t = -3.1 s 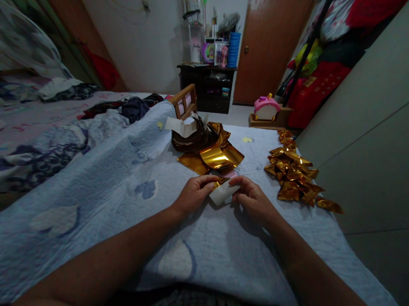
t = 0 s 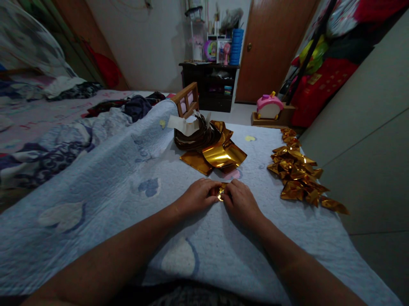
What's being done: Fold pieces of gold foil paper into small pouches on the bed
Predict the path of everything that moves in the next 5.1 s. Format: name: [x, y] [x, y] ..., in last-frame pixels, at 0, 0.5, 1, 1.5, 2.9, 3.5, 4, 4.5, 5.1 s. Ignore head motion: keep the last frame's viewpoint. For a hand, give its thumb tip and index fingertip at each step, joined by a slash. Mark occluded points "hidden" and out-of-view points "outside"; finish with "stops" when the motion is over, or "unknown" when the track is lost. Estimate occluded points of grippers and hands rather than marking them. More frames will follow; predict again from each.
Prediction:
small white-backed gold foil sheet: [220, 192] [220, 191] [220, 191] [221, 192] [224, 192] [225, 192] [228, 187] [230, 183] [231, 189]
left hand: [219, 199]/[222, 193] [216, 195]/[225, 193] [218, 197]/[224, 192] [218, 199]/[225, 191] [218, 200]/[226, 194] [217, 200]/[225, 189] [223, 196]/[223, 191] [226, 194]/[224, 178] [228, 194]/[225, 194]
right hand: [224, 194]/[224, 195] [223, 194]/[224, 195] [224, 194]/[224, 194] [224, 193]/[223, 194] [230, 196]/[230, 185] [232, 192]/[237, 190] [228, 196]/[235, 172] [231, 190]/[235, 172] [235, 189]/[237, 174]

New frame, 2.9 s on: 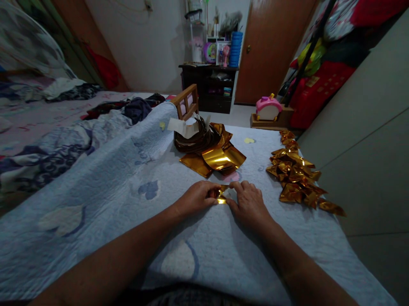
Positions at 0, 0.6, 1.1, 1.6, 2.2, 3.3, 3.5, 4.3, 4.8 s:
small white-backed gold foil sheet: [224, 195] [225, 195] [227, 190] [229, 186] [230, 191] [230, 196] stops
left hand: [217, 202]/[225, 196] [217, 202]/[225, 191] [222, 199]/[222, 194] [225, 196]/[223, 181] [227, 197]/[225, 196] [228, 200]/[230, 197] [229, 202]/[232, 201] [231, 204]/[231, 205] [230, 205]/[232, 202]
right hand: [229, 198]/[229, 188] [232, 195]/[236, 192] [228, 198]/[234, 175] [230, 192]/[234, 175] [234, 191]/[236, 176] [235, 193]/[234, 180] [236, 193]/[232, 183] [237, 189]/[235, 189] [234, 192]/[230, 194]

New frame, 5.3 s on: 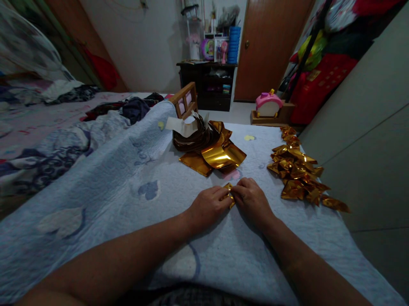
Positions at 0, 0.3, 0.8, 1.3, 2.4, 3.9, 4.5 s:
right hand: [232, 192]/[230, 195] [232, 191]/[231, 195] [234, 194]/[231, 197] [234, 193]/[229, 192] [233, 193]/[232, 189] [243, 198]/[238, 198] [234, 198]/[230, 198]

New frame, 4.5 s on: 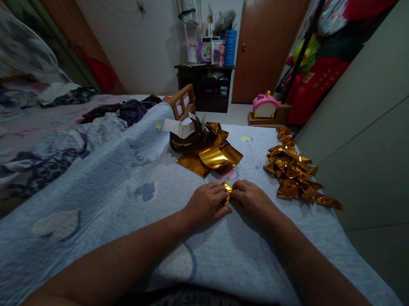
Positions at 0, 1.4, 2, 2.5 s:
left hand: [230, 210]/[229, 200] [225, 199]/[231, 199] [222, 196]/[220, 198] [217, 195]/[217, 197]

